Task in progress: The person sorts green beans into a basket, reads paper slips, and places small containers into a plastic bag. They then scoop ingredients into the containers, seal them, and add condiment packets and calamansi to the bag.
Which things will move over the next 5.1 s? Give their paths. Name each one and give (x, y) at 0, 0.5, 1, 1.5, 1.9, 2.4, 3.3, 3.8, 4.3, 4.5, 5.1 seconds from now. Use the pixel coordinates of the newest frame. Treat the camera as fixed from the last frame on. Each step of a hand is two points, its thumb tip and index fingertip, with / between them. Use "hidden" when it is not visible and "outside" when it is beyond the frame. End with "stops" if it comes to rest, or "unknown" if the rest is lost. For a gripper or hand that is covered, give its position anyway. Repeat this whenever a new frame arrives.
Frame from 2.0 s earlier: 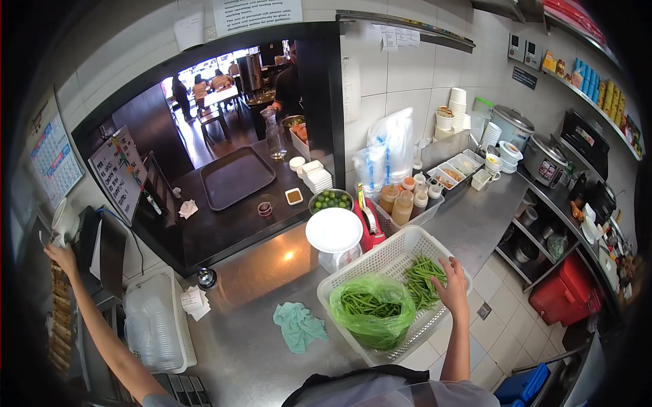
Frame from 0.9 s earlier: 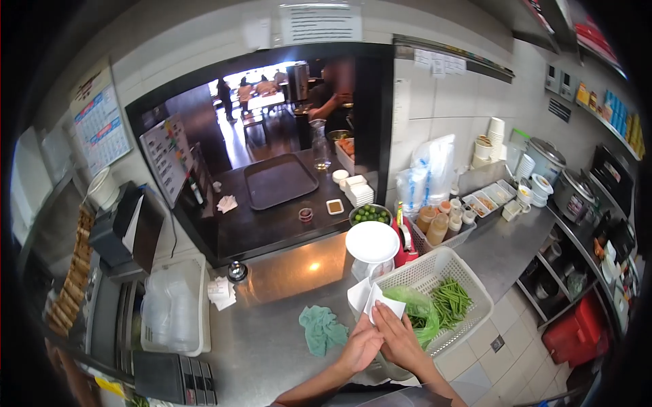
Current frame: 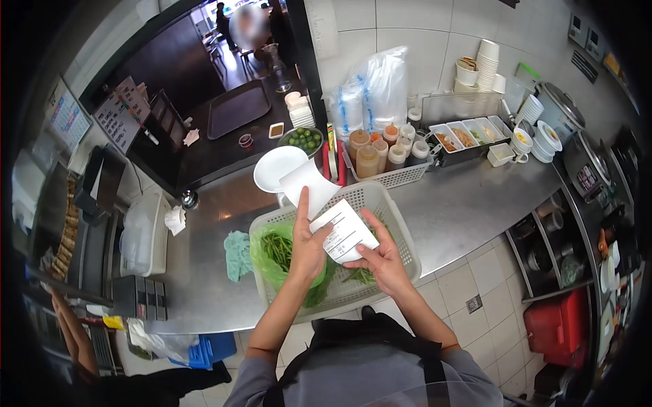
white paper order slip: (309, 186) (280, 192) (318, 219) (480, 258) (539, 300) (582, 289) (615, 285) (622, 273) (613, 254) (602, 263) (503, 325)
white paper order slip: (344, 231) (347, 219) (380, 200) (495, 265) (548, 299) (592, 308) hidden (604, 343) hidden hidden hidden
left hand: (334, 228)/(309, 188) (280, 214)/(271, 192) (323, 224)/(294, 199) (454, 277)/(476, 265) (542, 295)/(545, 273) (584, 286)/(587, 262) (614, 284)/(618, 279) (627, 261)/(623, 262) (611, 258)/(614, 240) (602, 266)/(602, 245) (502, 329)/(470, 355)
right hand: (360, 247)/(358, 219) (363, 238)/(352, 220) (392, 227)/(387, 201) (458, 285)/(455, 262) (543, 309)/(540, 299) (591, 312)/(598, 306) unknown

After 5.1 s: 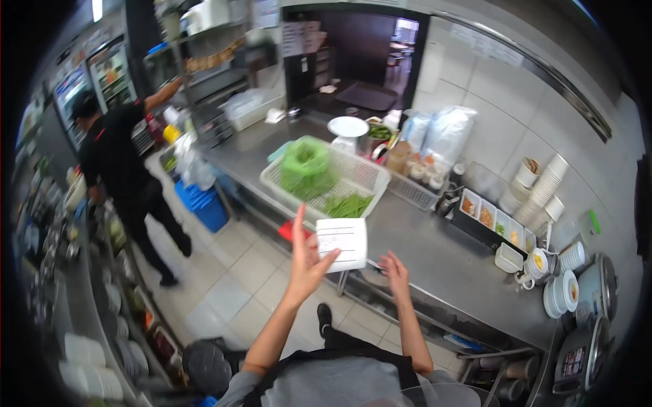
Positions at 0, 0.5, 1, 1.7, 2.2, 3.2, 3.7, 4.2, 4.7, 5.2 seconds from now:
white paper order slip: (342, 244) (310, 165) (325, 153) (374, 162) (371, 170) (319, 156) (324, 155) stops
white perforated plastic basket: (326, 183) (327, 174) (307, 169) (318, 162) (318, 165) (307, 182) stops
left hand: (340, 252)/(301, 207) (305, 170)/(311, 164) (321, 159)/(326, 154) (373, 176)/(376, 164) (368, 185)/(373, 171) (315, 162)/(317, 156) (319, 166)/(322, 161) (319, 165)/(322, 161) (316, 165)/(317, 149) (316, 171)/(324, 151)
right hand: (391, 258)/(387, 253) (367, 197)/(385, 186) (338, 199)/(358, 189) (481, 71)/(486, 57) (502, 73)/(506, 57) (370, 157)/(371, 164) (370, 157)/(376, 160) (368, 166)/(375, 168) (367, 162)/(376, 166) (361, 161)/(371, 161)

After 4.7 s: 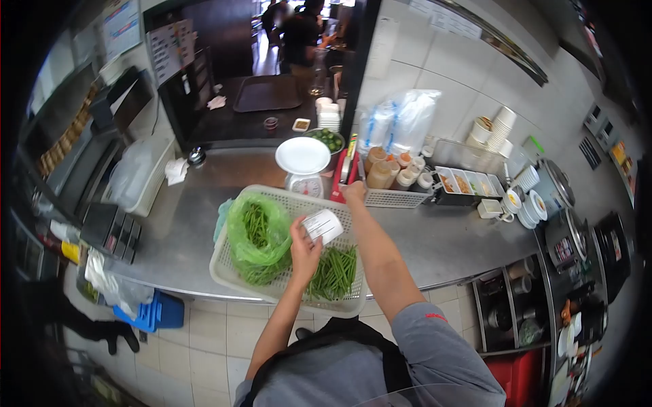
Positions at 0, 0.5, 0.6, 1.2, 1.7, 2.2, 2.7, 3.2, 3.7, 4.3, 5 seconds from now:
white paper order slip: (323, 226) (326, 226) (326, 225) (326, 226) (327, 226) (326, 227) (337, 210) (386, 195) (464, 73) (467, 43) (465, 41)
left hand: (319, 240)/(308, 219) (322, 247)/(318, 217) (322, 244)/(318, 214) (322, 245)/(317, 216) (322, 247)/(319, 217) (323, 238)/(317, 216) (330, 229)/(335, 213) (378, 218)/(386, 203) (415, 218)/(421, 201) (414, 222)/(421, 208) (300, 242)/(312, 213)
right hand: (338, 187)/(348, 186) (337, 192)/(347, 185) (340, 188)/(350, 187) (337, 188)/(343, 186) (337, 188)/(347, 187) (338, 193)/(340, 191) (354, 197)/(348, 188) (385, 185)/(381, 181) (472, 68)/(478, 65) (474, 39)/(474, 38) (374, 231)/(377, 207)

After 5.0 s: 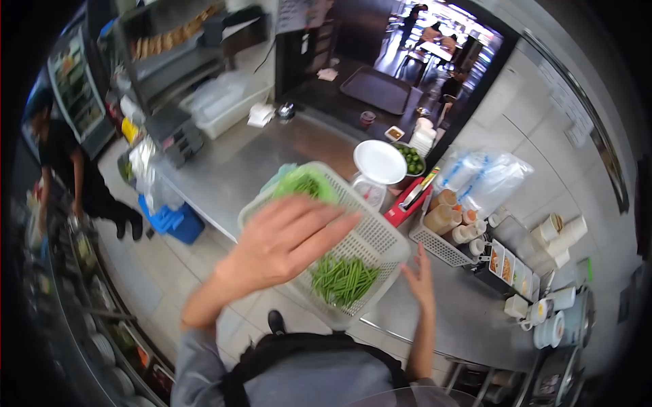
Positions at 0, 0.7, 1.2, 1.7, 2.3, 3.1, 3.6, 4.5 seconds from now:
white perforated plastic basket: (328, 244) (328, 244) (335, 241) (338, 242) (338, 242) (338, 242) (350, 252) (365, 268)
green plastic bag of green beans: (304, 188) (304, 188) (312, 217) (309, 216) (308, 217) (317, 220) (323, 230) (347, 238)
left hand: (323, 238)/(349, 218) (265, 240)/(283, 252) (299, 220)/(299, 216) (276, 219)/(280, 142) (170, 272)/(160, 167) (326, 185)/(332, 174) (317, 200)/(313, 180) (371, 127)/(374, 107)
right hand: (404, 266)/(420, 246) (397, 267)/(427, 252) (381, 240)/(393, 215) (318, 224)/(318, 226) (312, 223)/(314, 222) (338, 227)/(344, 224) (413, 289)/(417, 286) (426, 294)/(426, 298)

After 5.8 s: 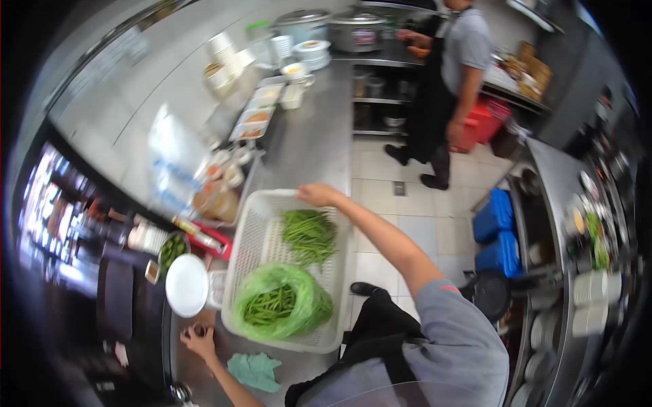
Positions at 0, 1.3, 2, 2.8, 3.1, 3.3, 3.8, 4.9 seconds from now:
small cup of dark sauce: (199, 331) (304, 170) stops
small cup of dark sauce: (187, 334) (292, 162) (289, 157) stops
clear plastic bag: hidden hidden hidden (241, 111) (281, 130) (301, 137) (337, 137) (327, 142)
left hand: (209, 330)/(193, 326) (310, 183)/(302, 164) (150, 188)/(146, 185) (292, 133)/(286, 125) (294, 133)/(264, 121) (290, 134)/(272, 127) (328, 138)/(330, 142) (335, 147)/(337, 148)
right hand: (295, 197)/(299, 194) (289, 136)/(287, 125) (408, 203)/(414, 210) (324, 116)/(295, 125) (315, 147)/(297, 143) (338, 145)/(314, 141) (331, 127)/(329, 134) (326, 124)/(321, 133)

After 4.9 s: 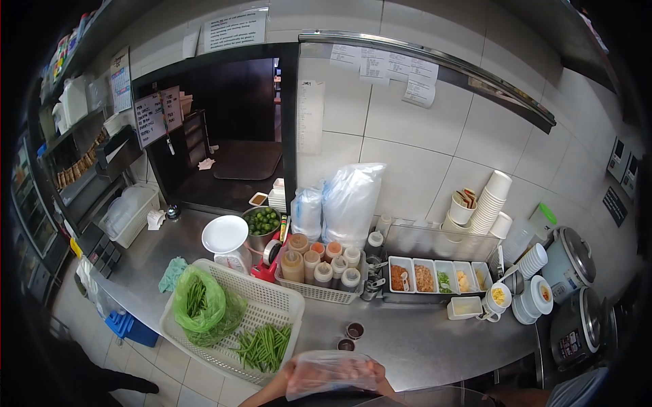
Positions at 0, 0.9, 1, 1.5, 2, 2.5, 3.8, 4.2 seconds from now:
small cup of dark sauce: (346, 346) (346, 346) (344, 345) (354, 346) (372, 347) (348, 355) hidden hidden
small cup of dark sauce: hidden hidden hidden hidden (363, 347) hidden (363, 345) (366, 363)
clear plastic bag: (331, 373) (347, 329) (350, 319) (337, 333) (345, 350) (351, 357) (325, 344) (334, 347)
left hand: (311, 382)/(320, 384) (318, 317)/(326, 324) (315, 312)/(322, 318) (321, 337)/(322, 329) (327, 360)/(333, 341) (349, 367)/(353, 343) (310, 359)/(310, 338) (318, 361)/(319, 339)
right hand: (365, 372)/(354, 367) (370, 330)/(366, 319) (345, 343)/(344, 328) (357, 346)/(355, 336) (382, 344)/(383, 341) (357, 348)/(358, 344) (369, 350)/(367, 341) (370, 364)/(363, 357)

